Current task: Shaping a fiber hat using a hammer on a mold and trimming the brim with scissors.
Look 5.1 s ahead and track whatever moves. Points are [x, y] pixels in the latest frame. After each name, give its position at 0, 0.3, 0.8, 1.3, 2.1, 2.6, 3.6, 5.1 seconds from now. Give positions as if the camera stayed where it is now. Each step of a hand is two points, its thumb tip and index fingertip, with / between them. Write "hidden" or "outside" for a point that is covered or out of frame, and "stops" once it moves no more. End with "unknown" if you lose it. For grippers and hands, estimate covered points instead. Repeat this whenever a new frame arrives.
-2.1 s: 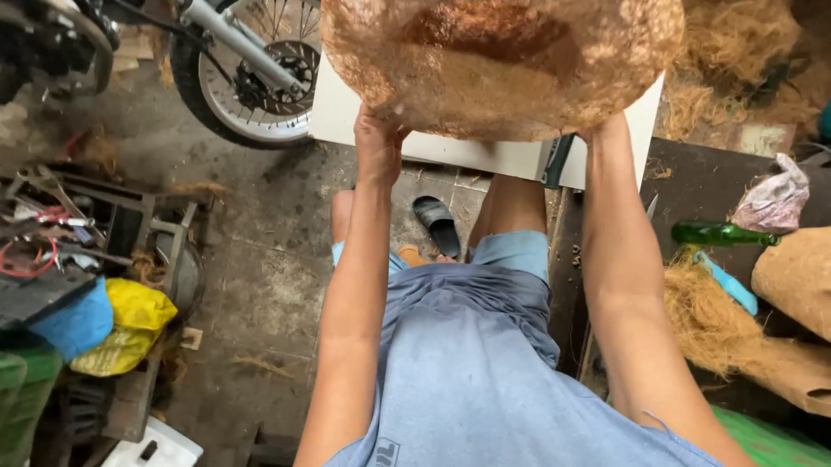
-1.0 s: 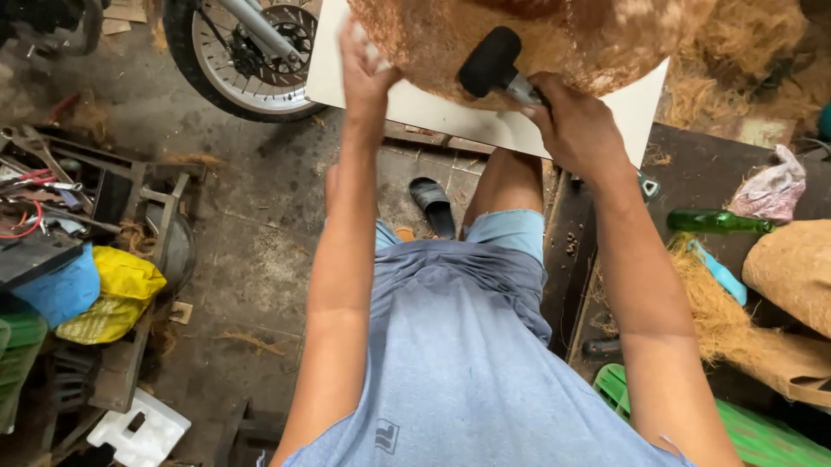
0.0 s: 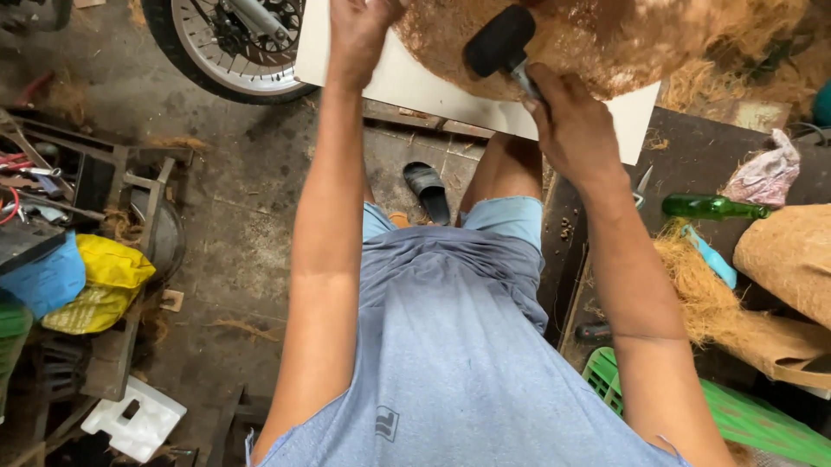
brown coconut fiber hat: [563, 28] [576, 32] [591, 36] [585, 32] [582, 29] [581, 24] [591, 39] [585, 36]
black rubber mallet: [527, 83] [525, 82] [520, 73] [514, 73] [512, 63] [529, 66] [529, 73] [532, 58]
right hand: [530, 100]/[533, 65] [527, 101]/[530, 64] [527, 98]/[532, 56] [522, 97]/[523, 55] [518, 87]/[520, 40] [531, 86]/[532, 41] [531, 89]/[536, 48] [529, 82]/[542, 38]

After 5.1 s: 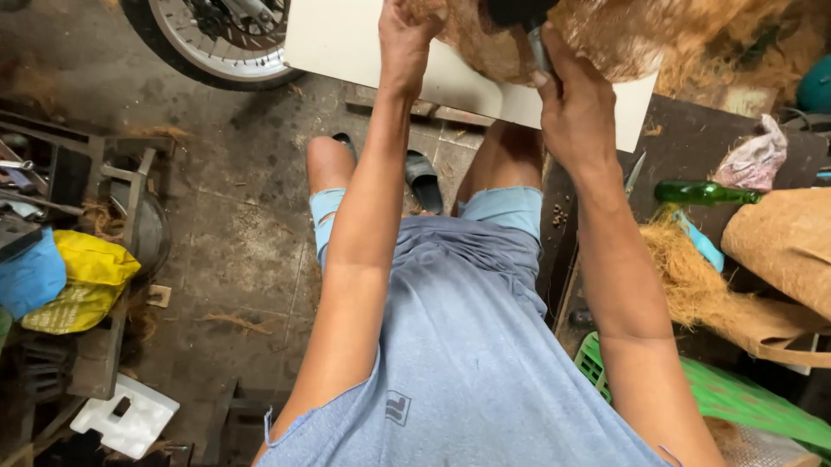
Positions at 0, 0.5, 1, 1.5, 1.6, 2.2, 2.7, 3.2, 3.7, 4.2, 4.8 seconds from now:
brown coconut fiber hat: [591, 26] [591, 29] [594, 29] [600, 34] [598, 34] [591, 37] [593, 34] [602, 40] [599, 35] [591, 32] [587, 31]
black rubber mallet: [539, 49] [538, 45] [533, 60] [549, 45] [547, 45] [529, 60] [538, 61] [556, 48] [544, 51] [535, 56] [536, 52]
left hand: [447, 15]/outside [449, 35]/outside [438, 17]/outside [449, 18]/[437, 3] [451, 22]/[441, 6] [467, 43]/[458, 25] [449, 27]/outside [455, 32]/[432, 30] [466, 34]/[452, 16] [454, 29]/outside [457, 30]/[440, 19]
right hand: [537, 75]/[551, 28] [539, 74]/[550, 25] [535, 80]/[540, 33] [550, 68]/[564, 25] [548, 70]/[562, 24] [544, 83]/[548, 32] [548, 85]/[546, 33] [561, 69]/[569, 23] [546, 78]/[553, 28] [544, 80]/[545, 31] [545, 78]/[544, 30]

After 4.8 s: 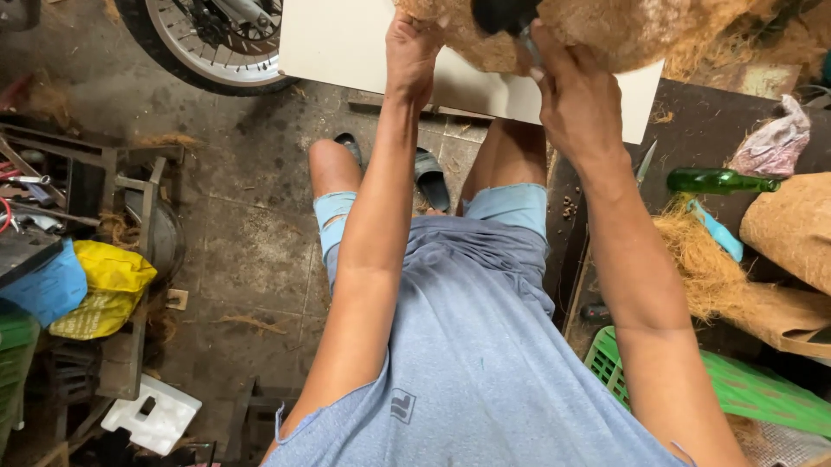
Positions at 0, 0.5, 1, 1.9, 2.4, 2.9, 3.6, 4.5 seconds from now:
brown coconut fiber hat: [584, 23] [581, 20] [580, 19] [579, 17] outside [571, 148] [549, 165] [329, 67]
black rubber mallet: [530, 49] [533, 36] [564, 35] [530, 35] [594, 158] [546, 286] [545, 300] [524, 220]
left hand: [450, 28]/[431, 18] [466, 32]/[459, 17] unknown
right hand: [540, 75]/[537, 26] [546, 63]/[544, 10] [562, 58]/[579, 13] [536, 66]/[543, 11] [582, 168]/[574, 138] [569, 169]/[564, 154] [549, 180]/[544, 180] [521, 204]/[511, 203]

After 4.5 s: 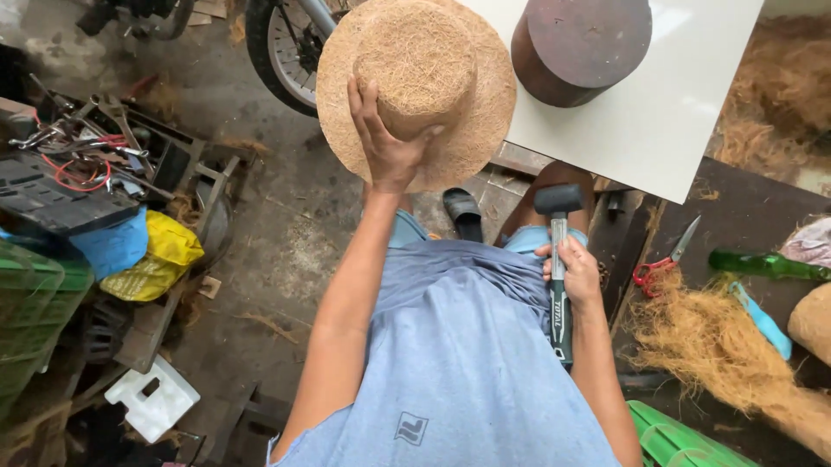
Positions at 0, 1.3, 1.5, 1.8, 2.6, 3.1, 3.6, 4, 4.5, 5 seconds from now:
brown coconut fiber hat: [415, 84] [463, 131] [475, 141] [476, 138] [458, 150] [430, 156] [422, 107] [552, 40] [548, 50] [540, 54]
black rubber mallet: [558, 257] [594, 203] [582, 201] [585, 201] [606, 190] [650, 108] stops
left hand: [441, 129]/[373, 86] [468, 238]/[410, 198] [473, 251]/[425, 212] [473, 265]/[416, 203] [412, 174]/[376, 127] [389, 142]/[374, 99] [389, 100]/[364, 49] outside [488, 32]/[442, 13] [507, 42]/[447, 1]
right hand: [558, 241]/[547, 241] [576, 183]/[589, 169] [569, 179]/[577, 168] [572, 185]/[583, 173] [641, 156]/[612, 152] [656, 75]/[664, 97] [641, 137]/[639, 128] [612, 116]/[632, 98] [627, 131]/[641, 118] [596, 130]/[612, 105]

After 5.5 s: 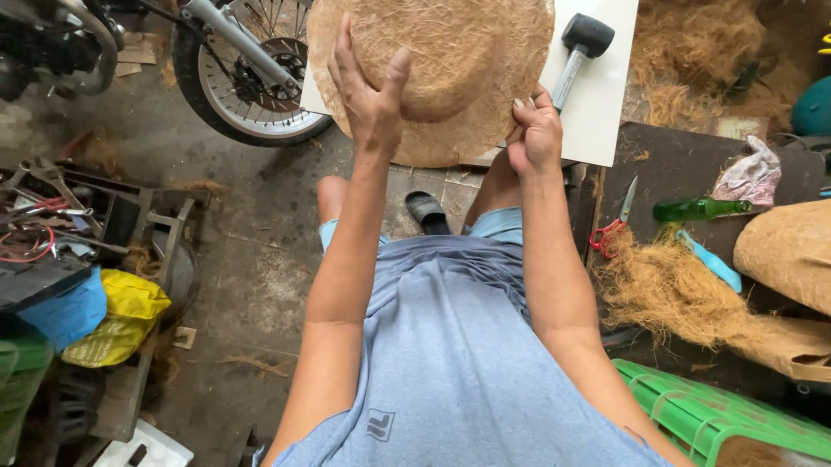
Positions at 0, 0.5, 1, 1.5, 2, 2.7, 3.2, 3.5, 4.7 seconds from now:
brown coconut fiber hat: [431, 58] [418, 61] [440, 65] [539, 68] [609, 108] [634, 98] [661, 99] [649, 92] [349, 149]
red-handled scissors: [618, 222] [618, 222] [618, 222] [618, 222] [618, 222] [622, 216] [643, 214] [693, 216] [515, 190]
left hand: [402, 56]/[343, 17] [390, 111]/[335, 68] [395, 103]/[351, 86] [464, 109]/[438, 83] [561, 133]/[519, 100] [588, 132]/[553, 95] [607, 125]/[571, 86] [584, 118]/[543, 82] [295, 198]/[256, 187]
right hand: [514, 104]/[523, 77] [497, 129]/[503, 117] [533, 122]/[536, 108] [614, 182]/[603, 179] [637, 265]/[670, 275] [596, 239]/[614, 237] [622, 223]/[625, 225] [662, 234]/[667, 226] [500, 234]/[499, 217]

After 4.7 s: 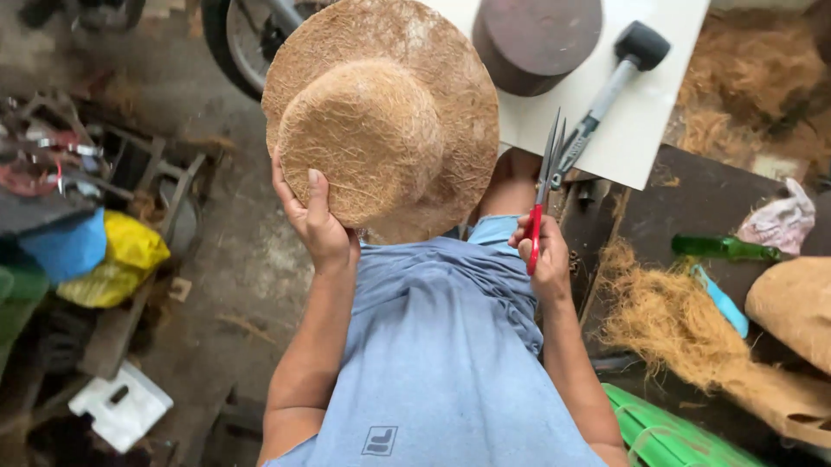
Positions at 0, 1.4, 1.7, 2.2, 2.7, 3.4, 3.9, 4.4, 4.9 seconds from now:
brown coconut fiber hat: [377, 127] [331, 141] [330, 141] [335, 136] [344, 137] [345, 141] [347, 134] [352, 132] [325, 147]
red-handled scissors: [541, 197] [472, 182] [471, 182] [480, 181] [486, 171] [485, 174] [484, 176] [491, 177] [484, 184]
left hand: [312, 170]/[273, 152] [275, 180]/[235, 166] [275, 182]/[234, 167] [279, 179]/[237, 163] [293, 175]/[248, 153] [286, 181]/[244, 159] [286, 184]/[244, 160] [289, 183]/[247, 158] [261, 179]/[221, 149]
right hand: [518, 241]/[520, 222] [460, 224]/[460, 211] [460, 224]/[460, 213] [466, 224]/[466, 211] [477, 215]/[475, 200] [476, 219]/[476, 204] [475, 220]/[476, 208] [480, 221]/[481, 210] [476, 229]/[473, 214]

